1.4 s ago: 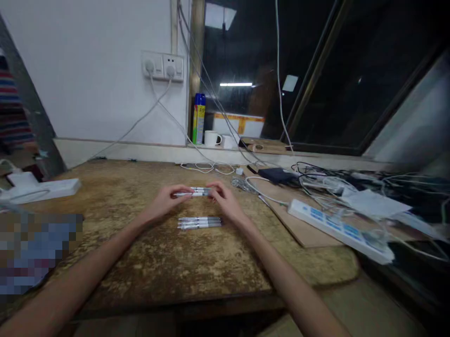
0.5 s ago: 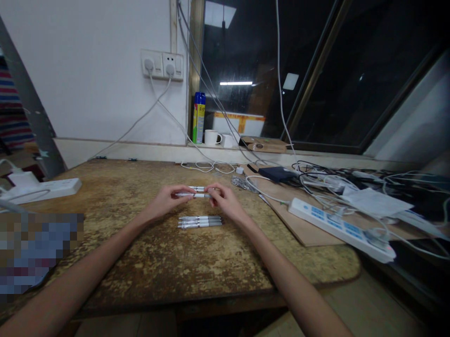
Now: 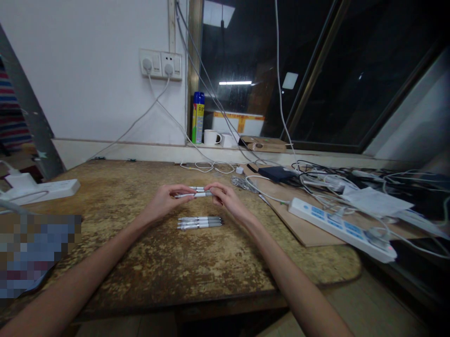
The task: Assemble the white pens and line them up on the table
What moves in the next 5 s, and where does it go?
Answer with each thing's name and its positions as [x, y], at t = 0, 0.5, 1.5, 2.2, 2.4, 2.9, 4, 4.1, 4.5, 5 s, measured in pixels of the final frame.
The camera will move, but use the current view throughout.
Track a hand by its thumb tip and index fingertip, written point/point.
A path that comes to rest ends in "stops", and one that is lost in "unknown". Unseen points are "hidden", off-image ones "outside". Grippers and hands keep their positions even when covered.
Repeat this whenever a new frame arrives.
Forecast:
white pen with grey grip: [198, 195] [189, 198] [226, 191] [227, 190] [228, 190] [225, 186] [197, 205] [198, 208] [198, 214] [199, 215]
left hand: [195, 197]/[196, 193] [195, 191]/[196, 190] [190, 189]/[194, 195] [190, 190]/[194, 196] [189, 190]/[194, 196] [190, 190]/[194, 196] [190, 206]/[191, 205] [189, 211]/[190, 211] [187, 217]/[190, 216] [187, 208]/[190, 208]
right hand: [210, 189]/[204, 191] [203, 190]/[199, 191] [238, 170]/[235, 178] [242, 170]/[237, 174] [241, 171]/[237, 175] [229, 176]/[230, 174] [209, 207]/[209, 210] [208, 210]/[209, 213] [208, 215]/[208, 217] [210, 206]/[210, 210]

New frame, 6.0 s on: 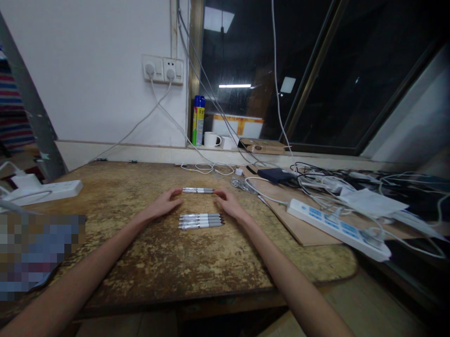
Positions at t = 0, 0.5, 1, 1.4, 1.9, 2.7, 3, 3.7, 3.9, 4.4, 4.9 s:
left hand: [186, 201]/[185, 192] [189, 196]/[188, 190] [192, 198]/[195, 196] [190, 196]/[193, 200] [192, 196]/[190, 206] [191, 199]/[189, 207] [193, 200]/[195, 204] [194, 199]/[193, 207] [193, 198]/[191, 209] [191, 195]/[189, 209] [190, 195]/[199, 192]
right hand: [216, 199]/[212, 194] [213, 193]/[210, 190] [203, 199]/[199, 199] [204, 199]/[203, 205] [205, 198]/[203, 202] [204, 200]/[204, 204] [203, 199]/[202, 201] [203, 199]/[202, 201] [202, 201]/[201, 198] [206, 199]/[204, 194] [212, 192]/[210, 190]

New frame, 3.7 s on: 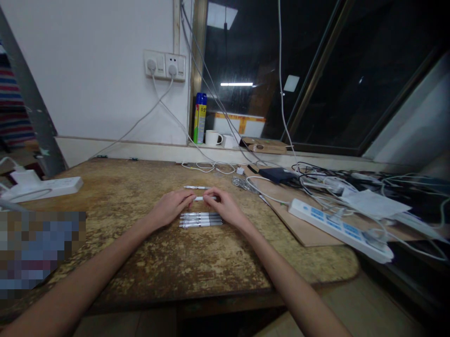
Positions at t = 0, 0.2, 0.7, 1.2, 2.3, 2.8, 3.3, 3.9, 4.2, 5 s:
white pen with grey grip: [199, 198] [199, 198] [198, 196] [197, 190] [197, 191] [195, 187] stops
left hand: [196, 198]/[194, 205] [194, 196]/[191, 207] [192, 193]/[190, 207] [191, 193]/[200, 190] [192, 194]/[201, 191] [186, 189]/[191, 184] [183, 188]/[188, 184] [185, 188]/[189, 185] stops
right hand: [204, 197]/[203, 199] [203, 199]/[202, 197] [207, 198]/[205, 192] [214, 190]/[211, 188] [212, 189]/[210, 197] [217, 186]/[217, 186] [218, 186]/[218, 185] [221, 182]/[219, 191] stops

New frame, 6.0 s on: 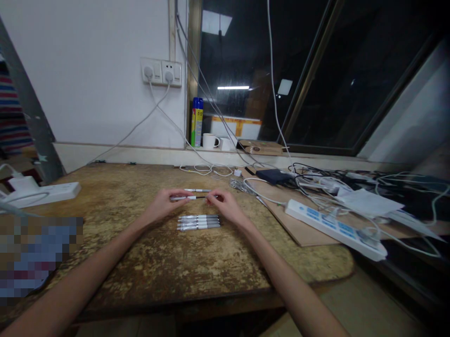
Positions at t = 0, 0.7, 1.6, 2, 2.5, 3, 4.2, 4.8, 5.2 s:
right hand: [207, 196]/[207, 203] [207, 194]/[206, 204] [216, 193]/[212, 190] [214, 194]/[211, 190] [210, 195]/[207, 191] [204, 200]/[202, 195] stops

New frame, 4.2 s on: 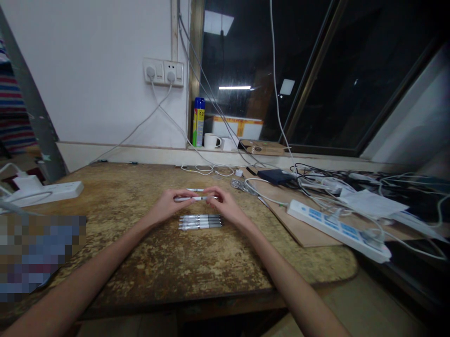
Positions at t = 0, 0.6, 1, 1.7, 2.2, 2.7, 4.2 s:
white pen with grey grip: [198, 198] [198, 199] [198, 199] [194, 196] [214, 180] [220, 187] [194, 196]
left hand: [196, 201]/[200, 197] [197, 201]/[201, 198] [197, 201]/[202, 198] [198, 195]/[200, 193] [186, 185]/[189, 188] [186, 187]/[190, 191] [194, 195]/[195, 195]
right hand: [207, 197]/[203, 194] [207, 197]/[203, 196] [206, 197]/[202, 197] [202, 189]/[198, 189] [227, 154]/[220, 168] [234, 166]/[231, 174] [197, 196]/[198, 201]

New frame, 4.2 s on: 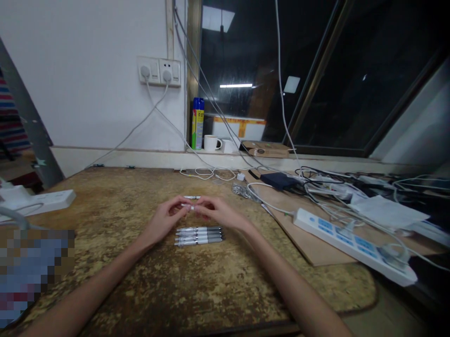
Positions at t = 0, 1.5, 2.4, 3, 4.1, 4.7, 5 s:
white pen with grey grip: [192, 208] [199, 226] stops
white pen with grey grip: [195, 198] [195, 198] [197, 206] [197, 208] stops
left hand: [191, 208]/[193, 207] [191, 208]/[195, 206] [191, 208]/[192, 208] [188, 208]/[189, 216] [191, 210]/[190, 223] [192, 213]/[193, 215] [192, 212]/[193, 215]
right hand: [194, 210]/[196, 214] [209, 215]/[211, 220] [207, 210]/[206, 210] [216, 209]/[209, 212] [215, 208]/[208, 212] [205, 212]/[203, 211] [207, 209]/[206, 216]

